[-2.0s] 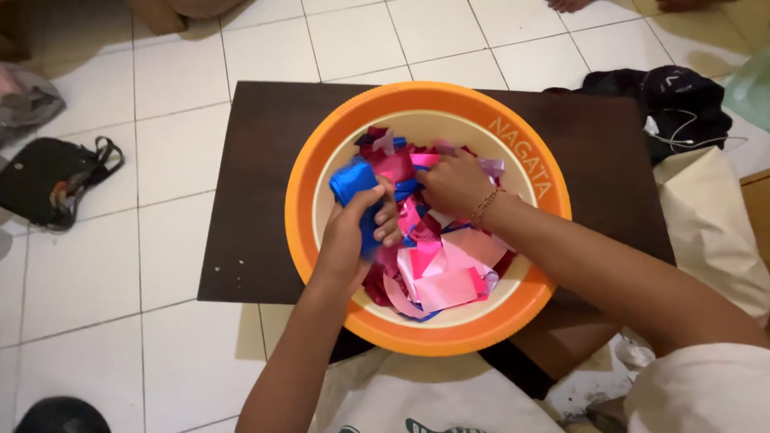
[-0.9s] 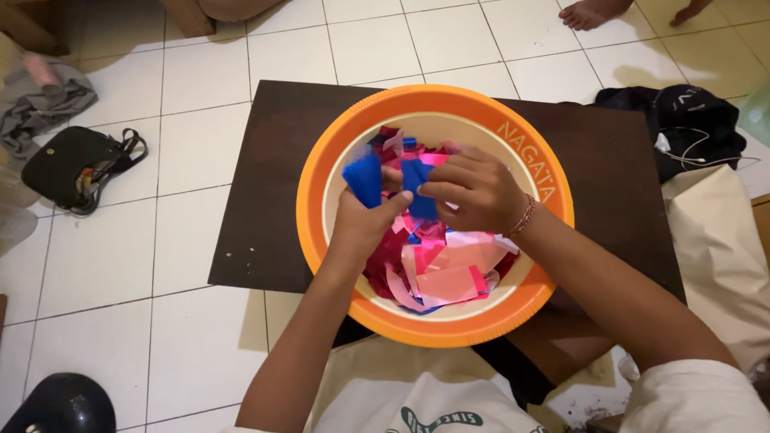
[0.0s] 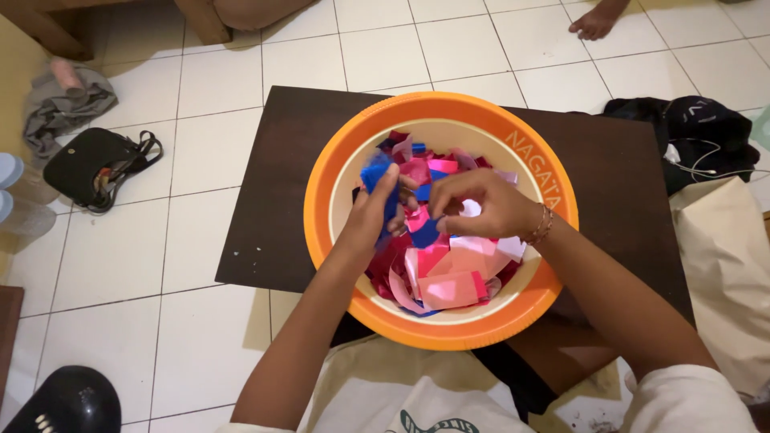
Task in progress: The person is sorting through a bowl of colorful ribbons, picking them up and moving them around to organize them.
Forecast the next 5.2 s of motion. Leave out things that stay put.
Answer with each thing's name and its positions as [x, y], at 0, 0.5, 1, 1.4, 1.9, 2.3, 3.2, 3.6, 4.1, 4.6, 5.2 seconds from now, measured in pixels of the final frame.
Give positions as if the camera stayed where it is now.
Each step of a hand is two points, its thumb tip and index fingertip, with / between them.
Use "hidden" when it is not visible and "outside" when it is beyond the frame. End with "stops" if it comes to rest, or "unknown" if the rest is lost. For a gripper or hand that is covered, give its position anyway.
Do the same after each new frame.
stack of blue ribbon pieces: [380, 192] [407, 207] [413, 210] [411, 217] [407, 212] [387, 202] [368, 195] [372, 185] [388, 133] [407, 139] [426, 155]
blue ribbon piece: [423, 216] [411, 206] [414, 208] [413, 216] hidden hidden hidden hidden hidden hidden hidden
blue ribbon piece: hidden hidden hidden hidden [442, 187] [434, 190] [423, 193] [423, 194] [422, 197] [433, 169] [442, 182]
left hand: [390, 166]/[411, 185] [408, 164]/[433, 203] [435, 213]/[432, 218] [430, 221]/[435, 221] [427, 203]/[429, 207] [406, 178]/[410, 186] [385, 178]/[393, 174] [393, 171]/[403, 169] [412, 133]/[409, 146] [440, 146]/[421, 161] [449, 182]/[440, 170]
right hand: [438, 229]/[437, 224] [434, 196]/[434, 192] [429, 196]/[436, 189] [423, 195]/[429, 189] [424, 188]/[424, 177] [396, 234]/[408, 212] [422, 203]/[427, 180] [430, 197]/[431, 191] [447, 182]/[451, 173] [455, 167]/[446, 150] [462, 164]/[458, 155]

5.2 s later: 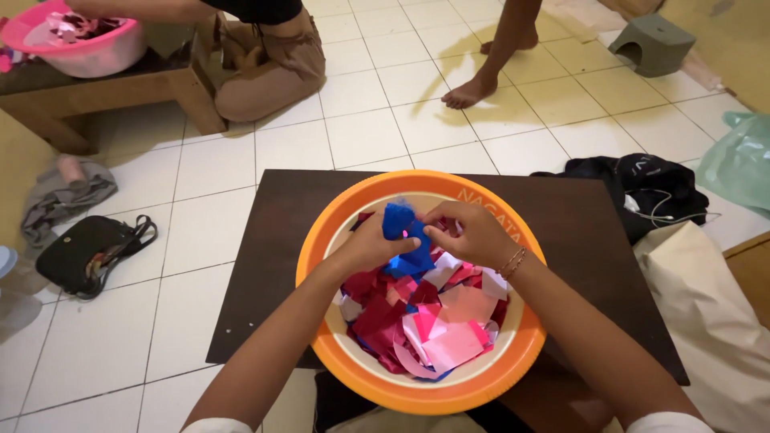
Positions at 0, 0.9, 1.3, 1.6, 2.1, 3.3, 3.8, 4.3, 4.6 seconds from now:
stack of blue ribbon pieces: [398, 224] [393, 247] [400, 241] [399, 244] [400, 245] [376, 226] [371, 220] [372, 211] [377, 216]
blue ribbon piece: [414, 247] [396, 247] [402, 239] [400, 243] [400, 244] hidden hidden hidden hidden
blue ribbon piece: hidden hidden hidden hidden hidden [411, 270] [403, 256] [407, 226] [409, 227]
left hand: [420, 246]/[412, 236] [394, 204]/[402, 232] [420, 253]/[416, 249] [421, 245]/[420, 251] [419, 239]/[418, 251] [388, 206]/[398, 221] [384, 207]/[392, 221] [401, 211]/[397, 225] [401, 231]/[397, 227]
right hand: [429, 230]/[425, 222] [416, 239]/[415, 237] [417, 232]/[419, 230] [415, 233]/[418, 233] [419, 231]/[422, 224] [412, 288]/[412, 263] [414, 249]/[411, 244] [421, 230]/[414, 218] [427, 220]/[422, 200]

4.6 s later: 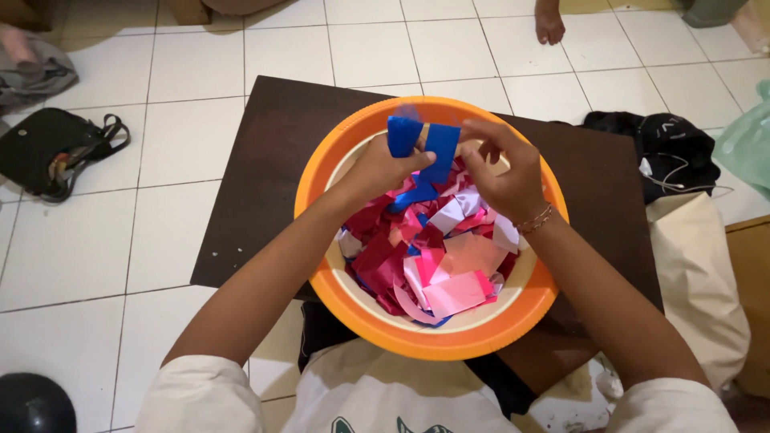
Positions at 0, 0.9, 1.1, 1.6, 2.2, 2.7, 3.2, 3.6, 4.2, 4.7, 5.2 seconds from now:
stack of blue ribbon pieces: [403, 136] [413, 150] [397, 127] [419, 174] [421, 175] [417, 180] [406, 163] [406, 159] [395, 143] stops
blue ribbon piece: [439, 153] [439, 169] [420, 183] [421, 175] [424, 174] [420, 179] hidden hidden hidden hidden hidden
left hand: [429, 156]/[422, 152] [435, 174]/[426, 167] [419, 122]/[419, 143] [428, 126]/[443, 175] [446, 183]/[443, 183] [441, 179]/[439, 180] [428, 147]/[423, 154] [433, 140]/[428, 150] [412, 122]/[418, 135] stops
right hand: [465, 146]/[464, 122] [453, 163]/[449, 157] [436, 191]/[435, 187] [443, 158]/[442, 153] [443, 152]/[441, 143] [443, 156]/[444, 141] [403, 196]/[415, 177] [404, 188]/[412, 182] [429, 185]/[434, 177] [425, 198]/[427, 190] [426, 202]/[439, 191]

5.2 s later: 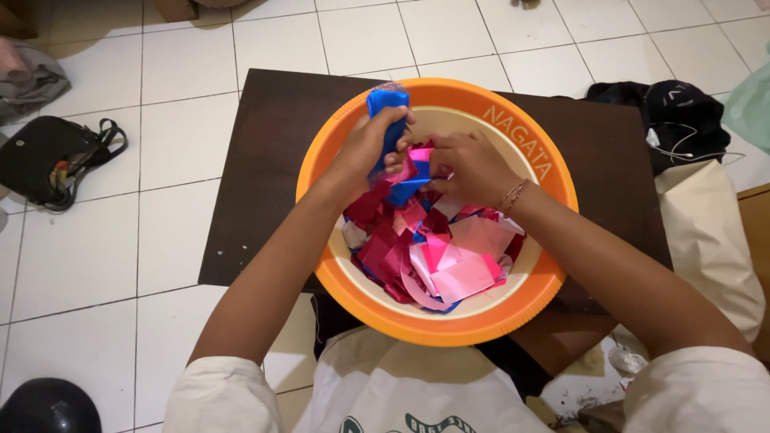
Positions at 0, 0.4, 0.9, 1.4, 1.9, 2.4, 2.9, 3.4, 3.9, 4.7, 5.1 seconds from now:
stack of blue ribbon pieces: [387, 126] [398, 126] [400, 124] [399, 123] [400, 136] [418, 159] [418, 163] [416, 169] [399, 152] [377, 138] [362, 190]
blue ribbon piece: [413, 180] [415, 179] [431, 153] [428, 154] [416, 187] [419, 159] [419, 162] [417, 168] hidden hidden hidden
left hand: [405, 109]/[412, 118] [420, 135]/[416, 147] [426, 147]/[420, 138] [429, 145]/[422, 137] [415, 119]/[423, 150] [451, 155]/[440, 171] [435, 171]/[432, 179] [440, 171]/[435, 184] [420, 137]/[417, 151] [387, 118]/[393, 130] [366, 167]/[397, 168]
right hand: [428, 190]/[440, 177] [428, 167]/[436, 162] [466, 141]/[451, 117] [447, 140]/[450, 135] [433, 188]/[436, 184] [442, 153]/[447, 151] [442, 151]/[447, 135] [437, 154]/[438, 141] [435, 153]/[439, 141] [429, 153]/[432, 149] [436, 185]/[431, 181]

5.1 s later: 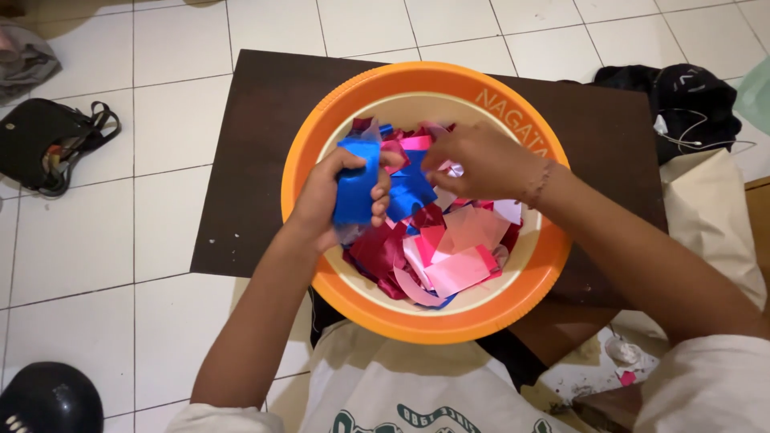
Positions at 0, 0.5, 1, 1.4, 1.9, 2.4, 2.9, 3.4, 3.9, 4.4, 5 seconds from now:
stack of blue ribbon pieces: [356, 180] [351, 177] [349, 176] [346, 175] [341, 170] [365, 166] [350, 169] [387, 191] [383, 196] [385, 192] [381, 189]
blue ribbon piece: [414, 168] [414, 168] [409, 164] [411, 165] [413, 175] [409, 173] [407, 173] [391, 192] [384, 197] [385, 193] [381, 190]
left hand: [360, 157]/[393, 157] [358, 157]/[378, 157] [353, 156]/[373, 157] [354, 154]/[373, 156] [360, 153]/[372, 152] [390, 186]/[383, 181] [359, 133]/[383, 154] [385, 138]/[395, 161] [385, 145]/[414, 172] [402, 158]/[408, 186] [366, 123]/[409, 172]
right hand: [434, 174]/[429, 169] [416, 194]/[410, 178] [436, 186]/[426, 182] [437, 191]/[435, 190] [436, 191]/[432, 178] [433, 173]/[430, 167] [447, 180]/[441, 168] [407, 181]/[402, 171] [396, 170]/[391, 165] [396, 167]/[394, 160] [397, 166]/[392, 145]

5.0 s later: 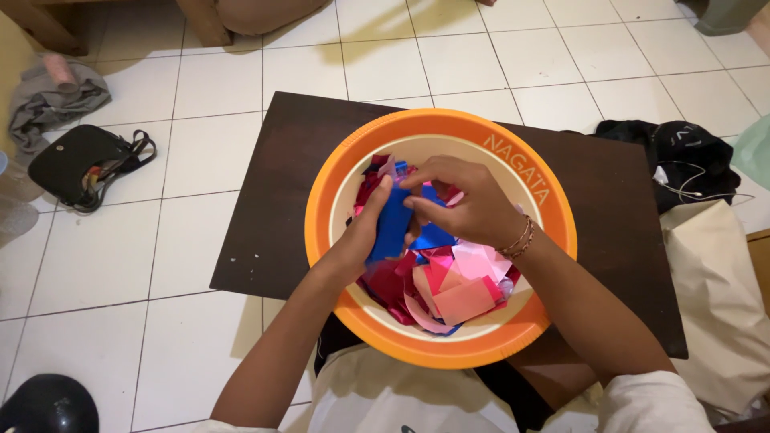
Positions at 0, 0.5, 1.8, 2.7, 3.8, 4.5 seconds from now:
stack of blue ribbon pieces: [392, 223] [395, 226] [365, 209] [362, 206] [393, 226] [398, 235]
blue ribbon piece: [434, 237] [434, 237] [406, 225] [412, 228] [406, 227] [413, 234]
left hand: [382, 163]/[418, 209] [415, 226]/[418, 219] [383, 187]/[389, 189] [379, 171]/[391, 189] [390, 170]/[415, 209] [421, 220]/[422, 222]
right hand: [408, 202]/[404, 184] [405, 200]/[401, 185] [424, 236]/[424, 224] [426, 209]/[426, 197] [412, 200]/[416, 194] [418, 205]/[411, 192]

